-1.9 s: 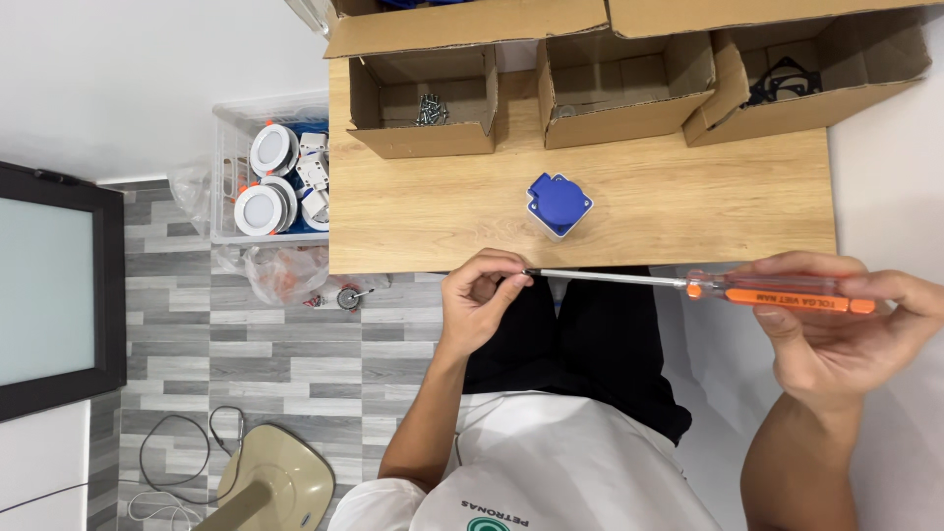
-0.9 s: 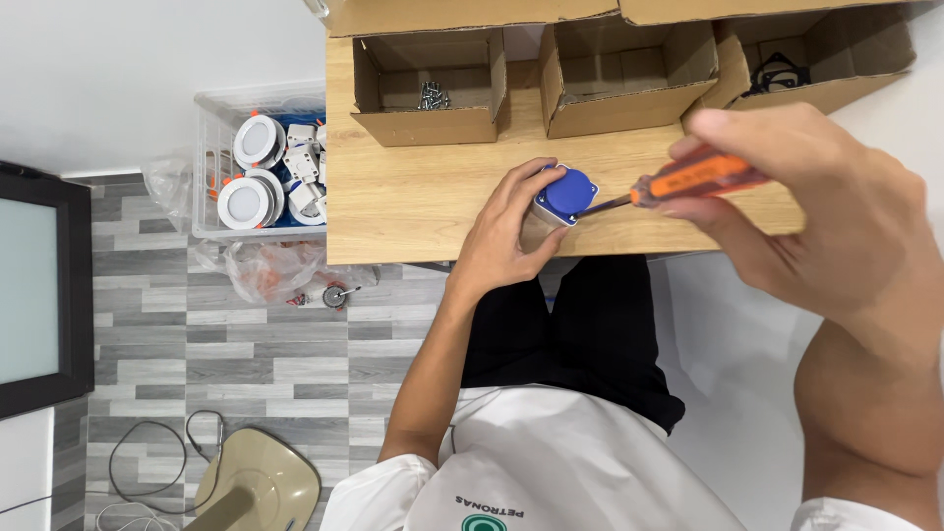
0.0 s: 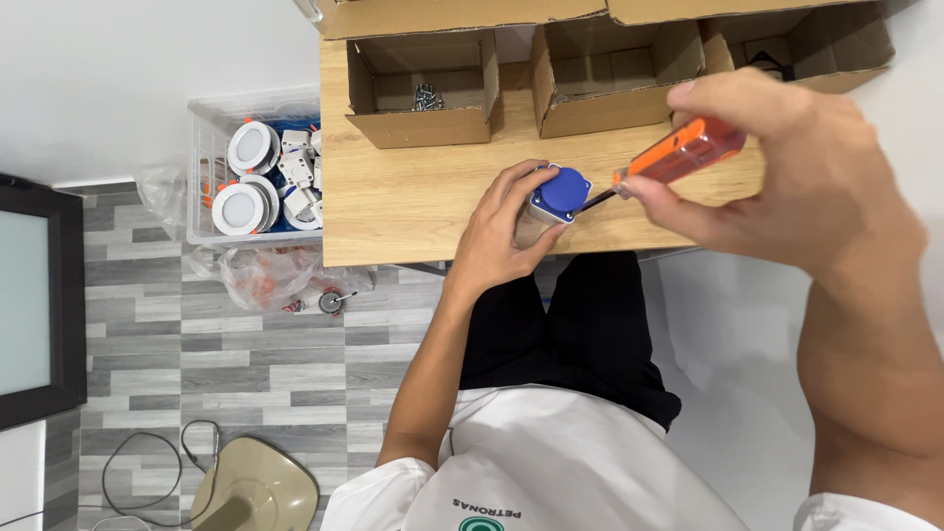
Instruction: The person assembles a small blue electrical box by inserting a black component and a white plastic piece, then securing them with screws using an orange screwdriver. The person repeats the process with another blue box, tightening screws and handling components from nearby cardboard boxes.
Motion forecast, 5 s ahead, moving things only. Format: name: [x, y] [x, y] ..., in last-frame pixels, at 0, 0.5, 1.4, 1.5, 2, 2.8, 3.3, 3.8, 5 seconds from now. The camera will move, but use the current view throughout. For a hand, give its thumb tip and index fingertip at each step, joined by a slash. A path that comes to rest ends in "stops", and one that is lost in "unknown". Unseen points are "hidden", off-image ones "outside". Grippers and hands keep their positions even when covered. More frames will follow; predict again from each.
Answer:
orange screwdriver: [642, 173] [632, 183] [633, 180] [633, 176] [628, 176] [633, 174] [627, 178] [624, 189] [627, 181]
right hand: [629, 176]/[687, 97] [653, 194]/[666, 121] [604, 206]/[653, 116] [621, 200]/[641, 117] [595, 186]/[633, 118] [579, 193]/[643, 114] [633, 200]/[637, 119] [653, 200]/[627, 134] [636, 185]/[631, 130]

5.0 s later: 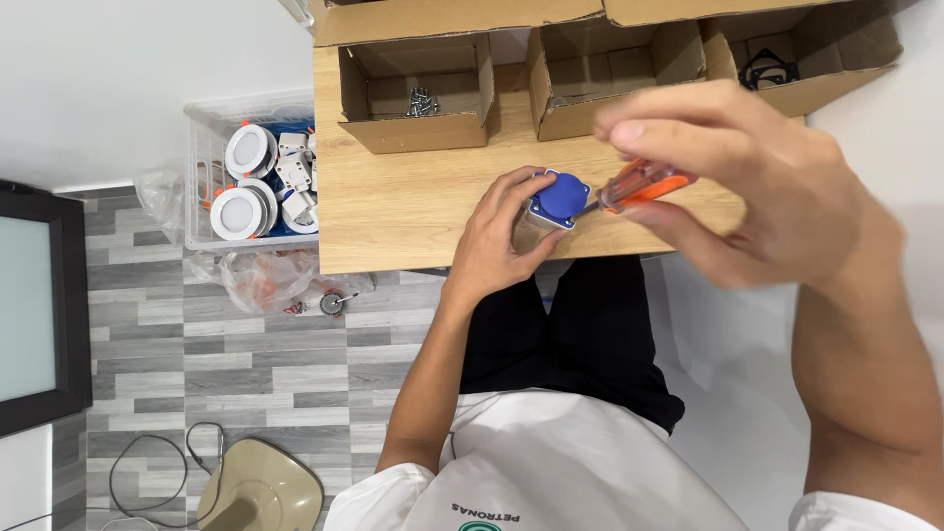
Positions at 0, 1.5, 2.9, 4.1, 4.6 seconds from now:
orange screwdriver: [622, 190] [618, 190] [700, 158] [638, 171] [649, 178]
assembled blue and white socket box: [555, 205] [556, 205] [550, 207] [564, 217] [581, 207]
left hand: [563, 231]/[551, 177] [564, 231]/[551, 177] [565, 229]/[553, 183] [557, 252]/[550, 188] [574, 246]/[549, 163]
right hand: [632, 193]/[626, 139] [645, 202]/[635, 140] [718, 179]/[793, 162] [657, 203]/[668, 163] [586, 236]/[599, 178]

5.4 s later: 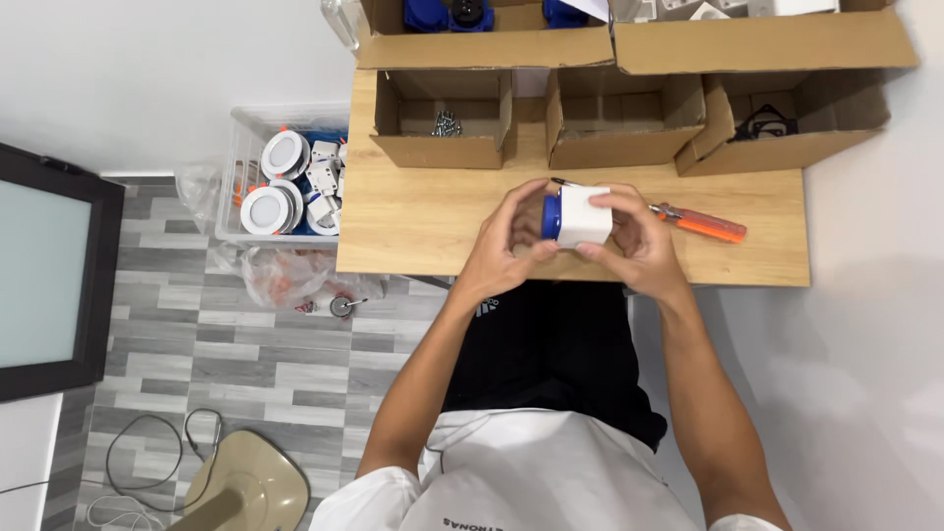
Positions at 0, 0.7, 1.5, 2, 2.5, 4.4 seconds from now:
assembled blue and white socket box: [577, 215] [569, 217] [561, 216] [557, 216] [523, 236] hidden
left hand: [563, 244]/[549, 178] [568, 257]/[554, 182] [570, 266]/[550, 181] [567, 257]/[558, 201] [547, 270]/[535, 213] outside
right hand: [578, 248]/[591, 198] [584, 260]/[599, 196] [587, 262]/[593, 202] [586, 253]/[593, 189] [586, 262]/[589, 209] [569, 261]/[559, 235]

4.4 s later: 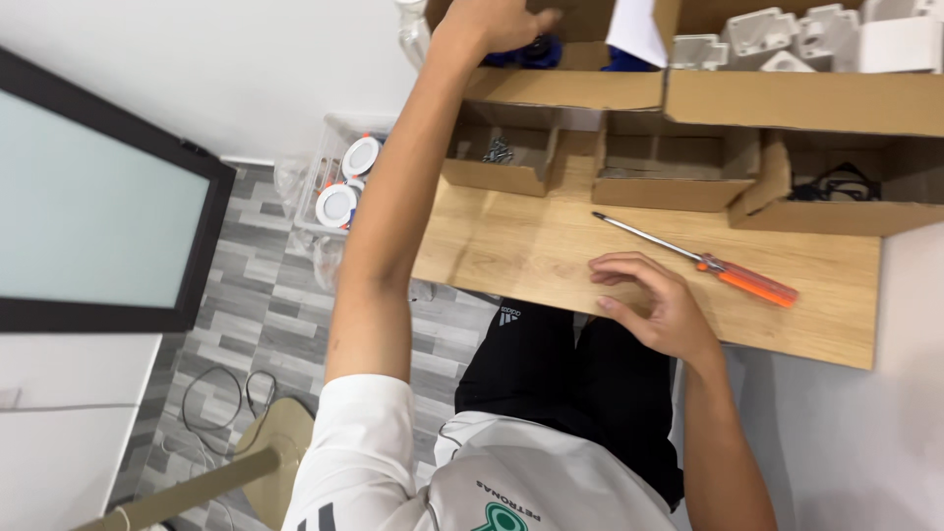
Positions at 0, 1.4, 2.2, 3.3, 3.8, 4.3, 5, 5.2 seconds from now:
blue socket cover with black core: [528, 53] [583, 147] [594, 275] stops
black gasket: hidden hidden hidden [875, 204] [615, 291] [594, 272] stops
left hand: [557, 15]/[523, 12] [584, 175]/[596, 116] [624, 296]/[593, 259] [605, 316]/[584, 251] [586, 289]/[588, 255] [577, 278]/[584, 281] stops
right hand: [599, 299]/[593, 271] [609, 292]/[602, 269] [841, 163]/[895, 175] [885, 193]/[908, 185] [629, 289]/[635, 278] [613, 285]/[613, 275] [612, 287]/[607, 280] [610, 285]/[606, 279]

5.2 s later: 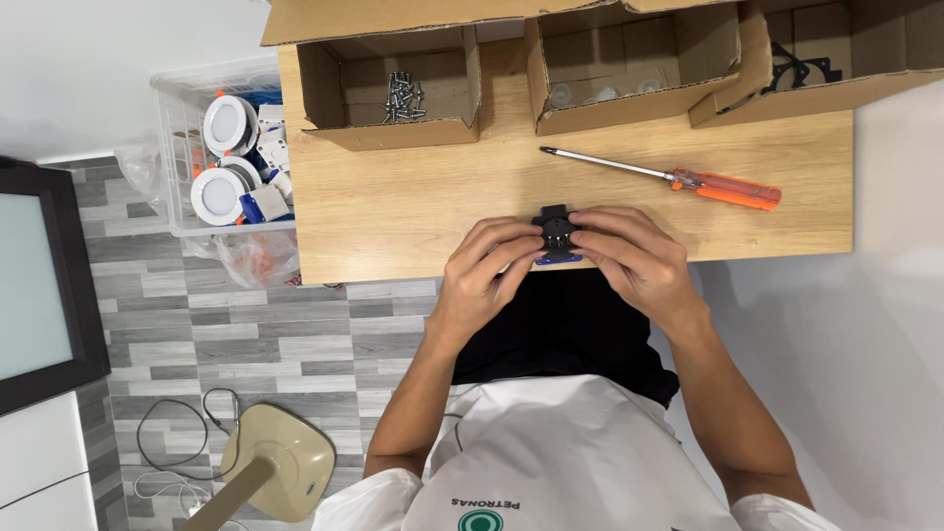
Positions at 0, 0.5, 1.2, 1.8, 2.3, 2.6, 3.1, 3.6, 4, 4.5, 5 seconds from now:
blue socket cover with black core: [556, 236] [557, 236] [558, 235] [560, 235] [559, 236] [560, 238] [558, 240] [562, 239] [573, 245] [573, 243] [559, 232]
black gasket: [556, 232] [557, 231] [558, 231] [560, 230] [559, 233] [560, 235] [558, 237] [562, 240] [573, 249] [575, 248] [561, 234]
left hand: [540, 246]/[546, 241] [545, 248]/[548, 241] [565, 264]/[545, 212] [569, 274]/[558, 239] [549, 256]/[547, 254] [544, 259]/[545, 261] [552, 273]/[541, 266] [562, 264]/[547, 226] [553, 251]/[562, 240] [558, 246]/[553, 215] [580, 259]/[573, 194]
right hand: [577, 241]/[571, 236] [577, 238]/[571, 233] [574, 242]/[568, 236] [577, 241]/[569, 236] [578, 253]/[573, 252] [576, 255]/[575, 260] [574, 267]/[568, 261] [583, 226]/[576, 218] [589, 233]/[584, 227] [592, 233]/[589, 229] outside

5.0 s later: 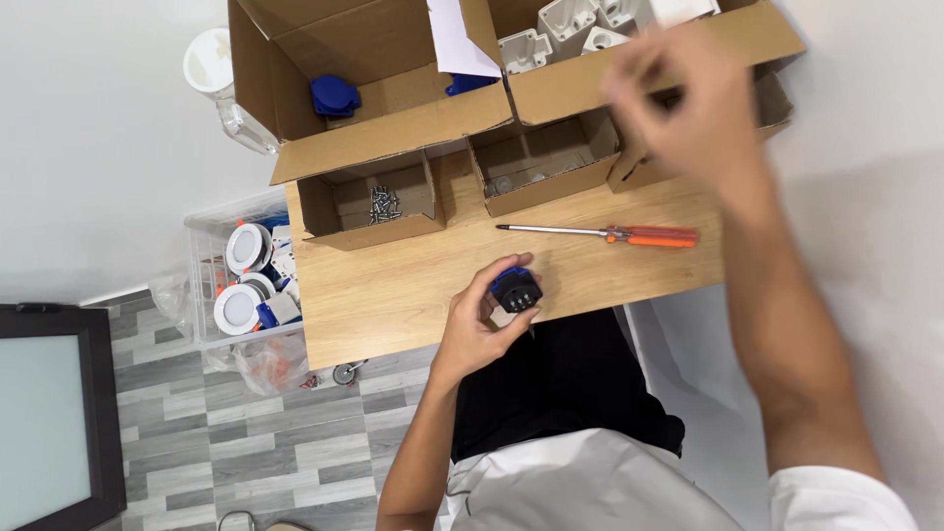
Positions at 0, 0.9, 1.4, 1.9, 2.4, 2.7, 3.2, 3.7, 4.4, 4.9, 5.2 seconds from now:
blue socket cover with black core: [515, 291] [504, 274] [486, 297] [490, 298] [519, 306] [525, 310] [528, 313] [524, 291] [533, 291] stops
black gasket: [516, 292] [507, 277] [489, 297] [506, 305] [525, 315] [533, 319] [534, 322] hidden hidden hidden hidden
white plastic housing: hidden [642, 36] [578, 259] [537, 290] [535, 278] [535, 278] [535, 278] [549, 284] stops
left hand: [537, 311]/[519, 258] [515, 303]/[490, 239] [497, 325]/[467, 263] [516, 321]/[471, 270] [506, 318]/[510, 279] [514, 315]/[525, 280] [517, 320]/[529, 285] [543, 307]/[516, 272] [550, 308]/[533, 271] stops
right hand: [614, 75]/[619, 74] [645, 48]/[683, 4] [576, 298]/[601, 232] [535, 321]/[536, 252] [545, 305]/[540, 283] [542, 302]/[537, 299] [549, 306]/[543, 297] [546, 307]/[544, 250] stops

